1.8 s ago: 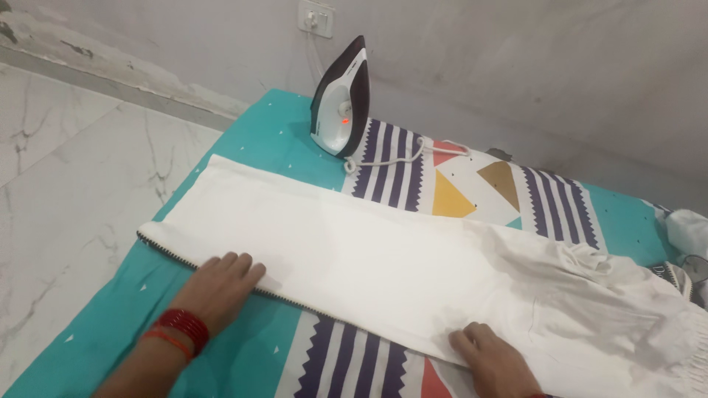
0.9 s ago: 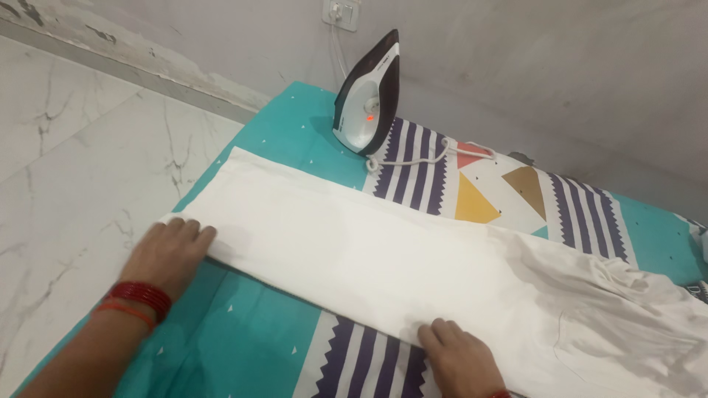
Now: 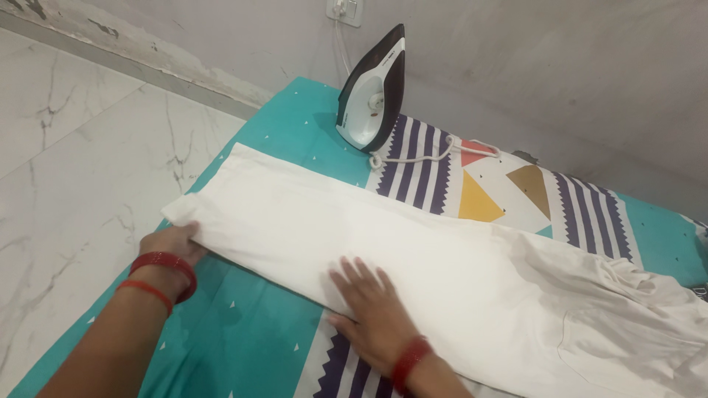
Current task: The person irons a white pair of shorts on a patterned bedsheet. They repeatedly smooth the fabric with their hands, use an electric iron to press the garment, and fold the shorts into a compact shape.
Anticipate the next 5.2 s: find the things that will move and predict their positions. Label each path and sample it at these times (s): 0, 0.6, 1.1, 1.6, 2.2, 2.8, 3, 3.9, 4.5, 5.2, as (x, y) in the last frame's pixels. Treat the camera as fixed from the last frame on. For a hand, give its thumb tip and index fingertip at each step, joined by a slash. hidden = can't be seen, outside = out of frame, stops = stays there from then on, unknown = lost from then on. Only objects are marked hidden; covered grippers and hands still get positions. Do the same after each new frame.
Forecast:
white shorts: (445, 284) (445, 257) stops
black and white electric iron: (372, 92) (372, 92) (372, 92) (380, 96) (268, 227) (288, 259) (298, 265) (300, 247) (269, 219) (313, 234)
left hand: (192, 219)/(187, 228) (297, 242)/(295, 205) (227, 226)/(204, 196) (206, 227)/(171, 219) (169, 235)/(160, 227) (185, 274)/(169, 220) (186, 274)/(173, 224) (189, 278)/(196, 226) (199, 258)/(195, 239) (194, 261)/(188, 246)
right hand: (331, 316)/(333, 269) (407, 280)/(431, 240) (390, 202)/(410, 176) (393, 105)/(401, 107) (263, 214)/(239, 189) (284, 246)/(255, 223) (299, 249)/(274, 228) (298, 225)/(276, 201) (258, 196)/(238, 174) (307, 209)/(290, 184)

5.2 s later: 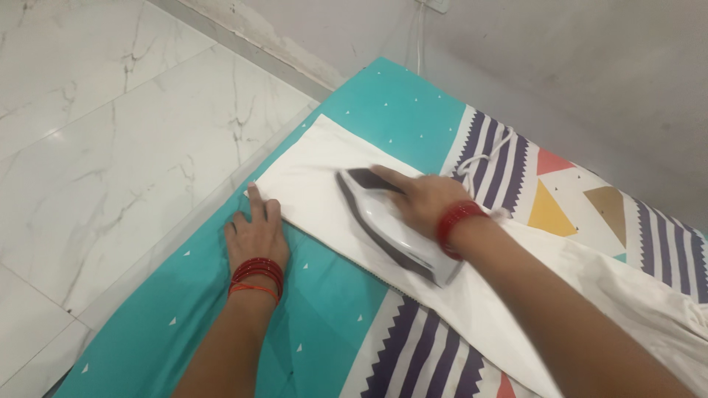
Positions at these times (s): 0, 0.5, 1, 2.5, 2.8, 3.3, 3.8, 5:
black and white electric iron: (398, 222) (411, 213) (337, 168) (373, 166) (435, 210) (375, 176) (365, 201) (360, 155)
left hand: (268, 225)/(265, 210) (264, 235)/(264, 214) (275, 227)/(293, 188) (281, 228)/(293, 192) (278, 228)/(290, 192) (282, 227)/(293, 191) (275, 224)/(274, 186) (273, 226)/(262, 191)
right hand: (393, 196)/(378, 168) (406, 189)/(390, 163) (329, 140)/(315, 119) (361, 132)/(361, 116) (423, 178)/(422, 160) (366, 149)/(364, 132) (357, 179)/(350, 159) (347, 125)/(350, 108)

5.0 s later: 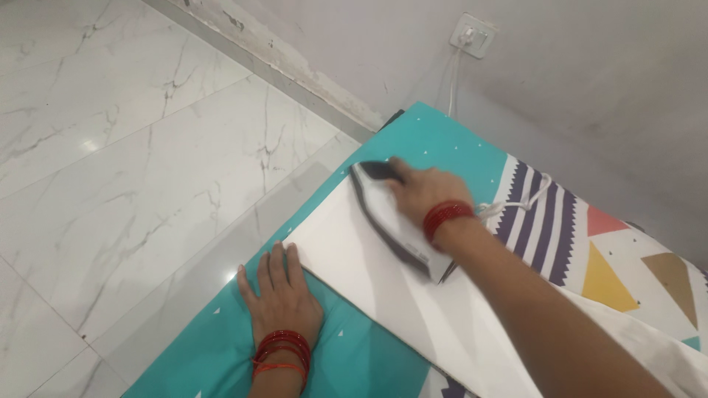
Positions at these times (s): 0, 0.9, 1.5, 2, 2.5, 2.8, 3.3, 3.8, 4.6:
black and white electric iron: (403, 216) (451, 321) (400, 221) (552, 334) (438, 253) (379, 215) (529, 315) (527, 308) (454, 254)
left hand: (297, 289)/(288, 246) (288, 292)/(280, 252) (290, 292)/(282, 250) (297, 300)/(333, 253) (325, 302)/(353, 271) (326, 302)/(348, 271) (319, 304)/(336, 273) stops
right hand: (390, 182)/(394, 161) (439, 294)/(430, 255) (387, 185)/(390, 163) (547, 298)/(549, 268) (428, 223)/(432, 192) (366, 182)/(378, 173) (528, 276)/(538, 251) (523, 277)/(528, 252) (448, 220)/(461, 209)

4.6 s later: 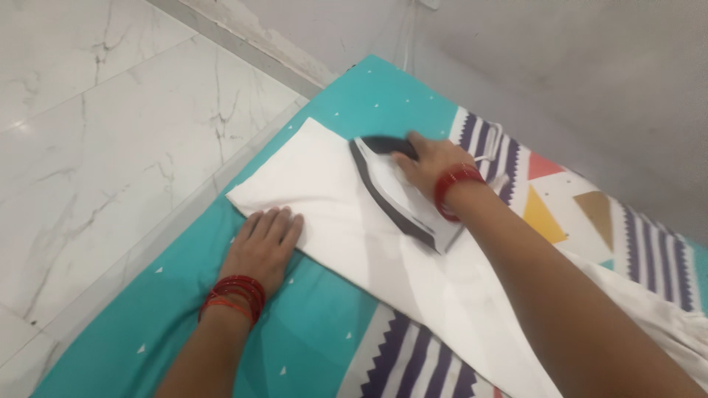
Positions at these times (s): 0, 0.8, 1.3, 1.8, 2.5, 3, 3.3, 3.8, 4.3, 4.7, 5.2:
black and white electric iron: (406, 190) (387, 241) (361, 236) (475, 325) (307, 205) (389, 277) (483, 325) (433, 218) (443, 242) (502, 331) (441, 208)
left hand: (282, 242)/(296, 214) (273, 235)/(265, 201) (274, 232)/(261, 205) (271, 234)/(254, 203) (224, 236)/(205, 195) (236, 248)/(249, 200) (253, 238)/(249, 214) (357, 236)/(351, 194) (359, 236)/(355, 194) (362, 230)/(358, 193) (351, 161)/(350, 133)
right hand: (398, 157)/(412, 149) (373, 213)/(387, 203) (346, 206)/(362, 195) (471, 307)/(467, 272) (286, 179)/(301, 162) (379, 261)/(383, 240) (481, 304)/(480, 271) (427, 182)/(442, 170) (437, 207)/(447, 197) (501, 303)/(509, 275) (437, 177)/(444, 163)

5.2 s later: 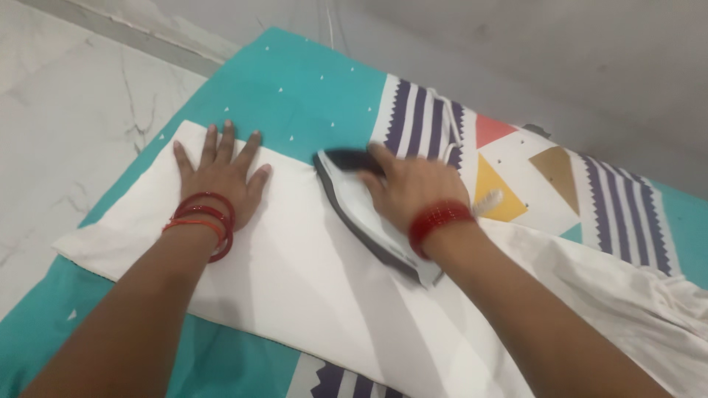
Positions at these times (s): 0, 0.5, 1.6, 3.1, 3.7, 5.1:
black and white electric iron: (378, 212) (368, 217) (240, 161) (216, 178) (370, 302) (267, 312)
left hand: (263, 168)/(256, 132) (252, 211)/(248, 172) (185, 213)/(156, 194) (184, 239)/(141, 204) (129, 276)/(86, 236) (80, 278)/(61, 255)
right hand: (365, 175)/(374, 152) (350, 182)/(355, 157) (200, 126)/(212, 98) (173, 139)/(192, 118) (353, 276)/(354, 236) (236, 290)/(242, 244)

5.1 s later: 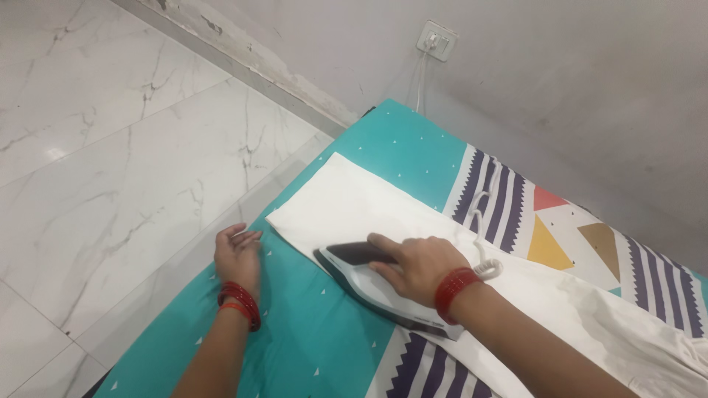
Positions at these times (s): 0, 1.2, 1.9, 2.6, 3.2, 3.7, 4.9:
black and white electric iron: (387, 286) (415, 287) (322, 217) (433, 285) (354, 192) (415, 230) (530, 319)
left hand: (255, 243)/(245, 226) (256, 264)/(261, 213) (279, 254)/(278, 225) (299, 260)/(316, 231) (323, 228)/(313, 197) (321, 233)/(313, 198) (374, 247)/(367, 214)
right hand: (375, 265)/(374, 240) (403, 261)/(405, 236) (305, 192)/(314, 177) (421, 254)/(426, 231) (342, 162)/(350, 150) (408, 199)/(414, 183) (527, 286)/(532, 265)

